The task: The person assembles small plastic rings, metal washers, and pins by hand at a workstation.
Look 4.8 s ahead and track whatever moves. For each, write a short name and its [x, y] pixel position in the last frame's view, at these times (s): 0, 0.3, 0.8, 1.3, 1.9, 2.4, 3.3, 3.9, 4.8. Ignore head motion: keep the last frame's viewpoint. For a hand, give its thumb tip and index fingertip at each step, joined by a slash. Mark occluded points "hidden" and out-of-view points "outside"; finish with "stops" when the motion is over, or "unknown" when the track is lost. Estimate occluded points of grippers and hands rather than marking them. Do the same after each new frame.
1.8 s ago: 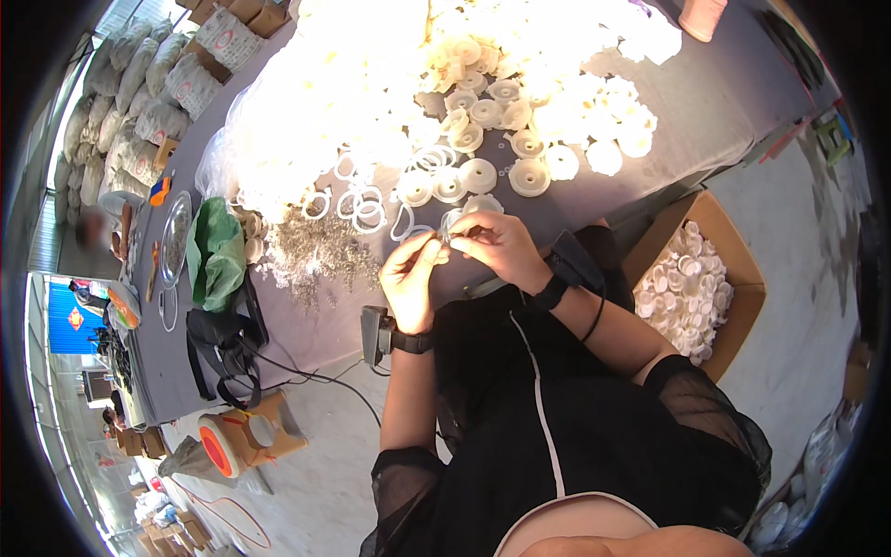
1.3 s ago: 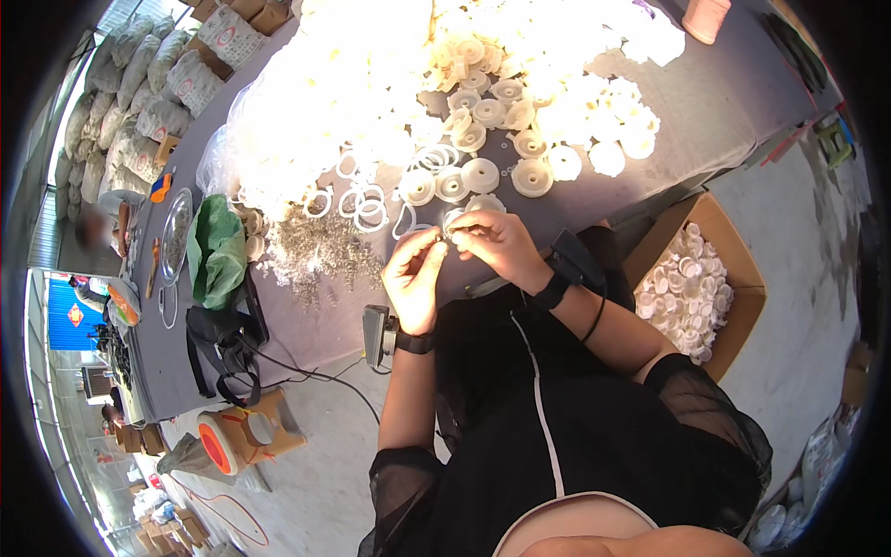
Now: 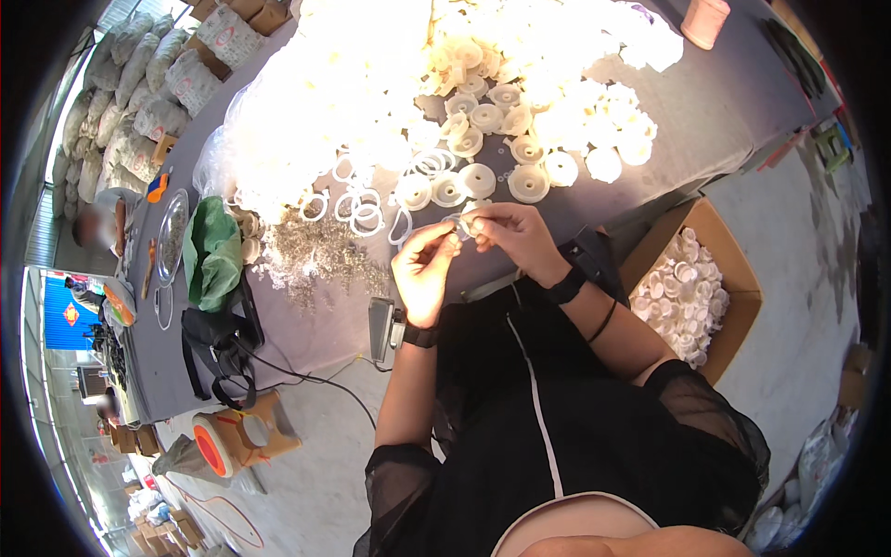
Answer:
white round plastic cap: [477, 210] [477, 210] [477, 210] [483, 227] [488, 233] [498, 248] [538, 227] [516, 295] [519, 296]
small white plastic pin: [464, 230] [477, 234] [490, 234] [493, 229] [491, 236] hidden hidden hidden hidden
left hand: [456, 241]/[452, 224] [471, 247]/[472, 233] [480, 240]/[470, 210] [481, 233]/[465, 208] [487, 252]/[485, 221] [493, 269]/[490, 231] [499, 194]/[505, 184] [494, 278]/[499, 270] [507, 314]/[503, 284]
right hand: [475, 224]/[468, 220] [485, 229]/[477, 229] [500, 232]/[490, 229] [503, 230]/[496, 223] [501, 243]/[494, 236] [500, 251]/[494, 229] [541, 233]/[539, 214] [525, 295]/[522, 280] [527, 296]/[524, 280]

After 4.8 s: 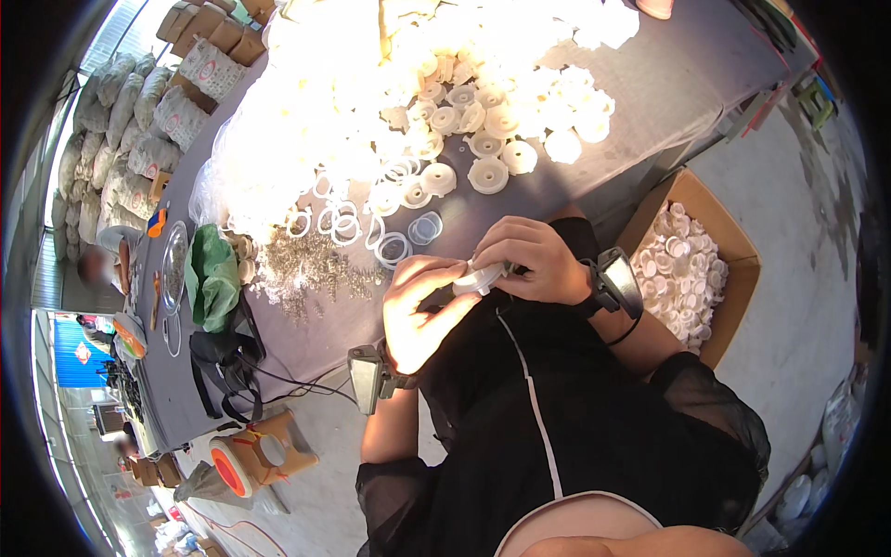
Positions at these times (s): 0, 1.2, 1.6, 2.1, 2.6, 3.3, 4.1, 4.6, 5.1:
white round plastic cap: [479, 280] [533, 165] [561, 146] stops
small white plastic pin: hidden hidden hidden hidden [483, 214] [485, 212] [461, 227] [449, 236] [458, 234]
left hand: [472, 299]/[462, 270] [422, 241]/[420, 233] [363, 223]/[362, 211] [404, 216]/[400, 206] [445, 181]/[439, 165] [362, 240]/[359, 234] [381, 242]/[375, 238] [436, 244]/[433, 228] [448, 236]/[445, 221]
right hand: [489, 280]/[480, 264] [546, 157]/[542, 148] [579, 131]/[585, 113] [486, 205]/[474, 198] [490, 208]/[483, 210] [491, 209]/[485, 211] [471, 222]/[459, 220] [459, 234]/[447, 232] [469, 228]/[462, 228]

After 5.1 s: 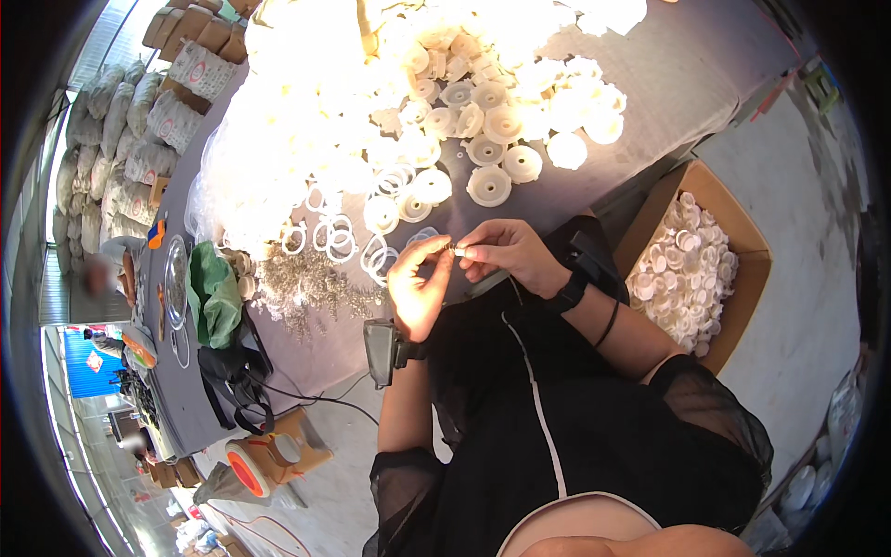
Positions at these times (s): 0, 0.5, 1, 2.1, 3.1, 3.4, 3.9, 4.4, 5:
white round plastic cap: [489, 185] [489, 185] [512, 173] [480, 225] [507, 238] [497, 242] [510, 240] [485, 296] [486, 311]
small white plastic pin: [459, 252] [480, 221] [531, 191] [473, 232] hidden hidden hidden hidden hidden
left hand: [449, 254]/[445, 238] [458, 235]/[457, 217] [506, 201]/[500, 172] [469, 229]/[459, 232] [390, 297]/[387, 295] [410, 271]/[408, 266] [466, 188]/[471, 182] [465, 279]/[470, 272] [464, 301]/[470, 294]
right hand: [470, 248]/[463, 246] [486, 233]/[476, 224] [539, 195]/[531, 183] [487, 238]/[479, 227] [510, 238]/[497, 231] [499, 240]/[489, 229] [514, 242]/[510, 230] [501, 290]/[489, 281] [501, 310]/[489, 298]

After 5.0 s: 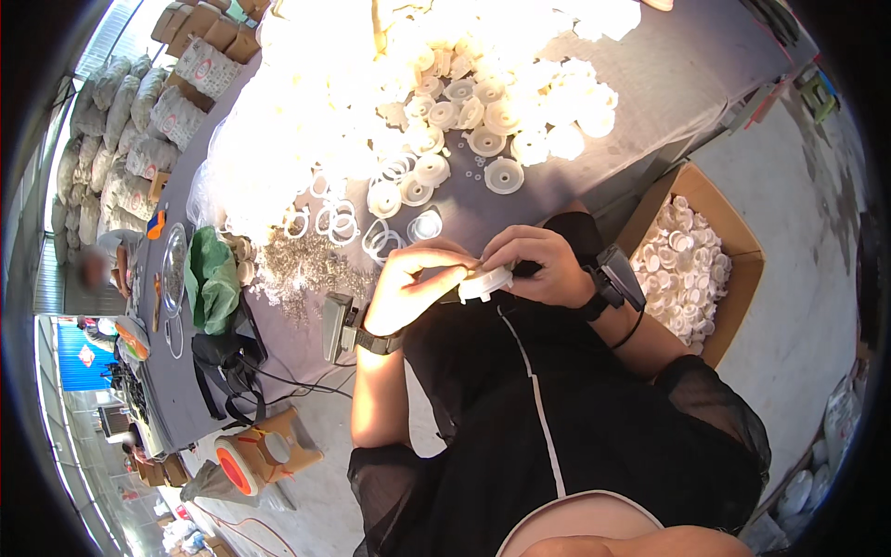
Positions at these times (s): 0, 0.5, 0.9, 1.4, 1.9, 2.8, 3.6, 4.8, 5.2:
white round plastic cap: [484, 283] [488, 289] [488, 298] [486, 314] [472, 291] [483, 266] [528, 146] stops
left hand: [464, 275]/[470, 268] [472, 294]/[477, 271] [471, 317]/[473, 294] [478, 334]/[472, 306] [455, 297]/[449, 281] [473, 287]/[457, 263] [449, 167]/[450, 159] [355, 247]/[347, 239] [357, 247]/[353, 243]
right hand: [499, 285]/[488, 270] [504, 285]/[494, 274] [498, 294]/[488, 283] [493, 309]/[488, 300] [482, 297]/[476, 280] [493, 265]/[486, 251] [528, 178]/[517, 171] [469, 239]/[462, 237] [459, 246]/[454, 243]

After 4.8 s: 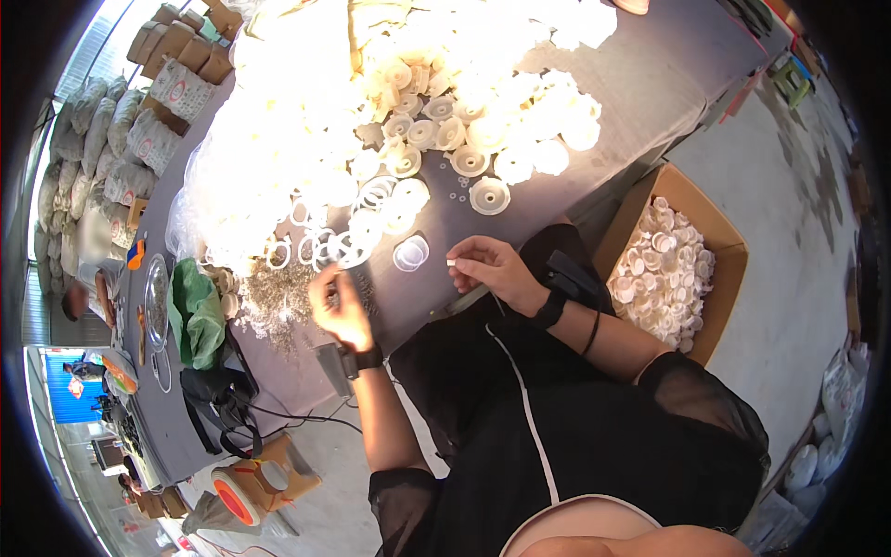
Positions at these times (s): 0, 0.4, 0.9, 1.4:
small white plastic pin: [451, 262] [443, 268] [413, 285] [450, 266]
small metal spring: hidden hidden [402, 286] [442, 267]
left hand: [341, 276]/[332, 268] [343, 276]/[339, 272] [393, 292]/[393, 276] [430, 262]/[440, 252]
right hand: [459, 264]/[451, 261] [448, 271]/[443, 267] [424, 285]/[410, 277] [457, 269]/[453, 261]

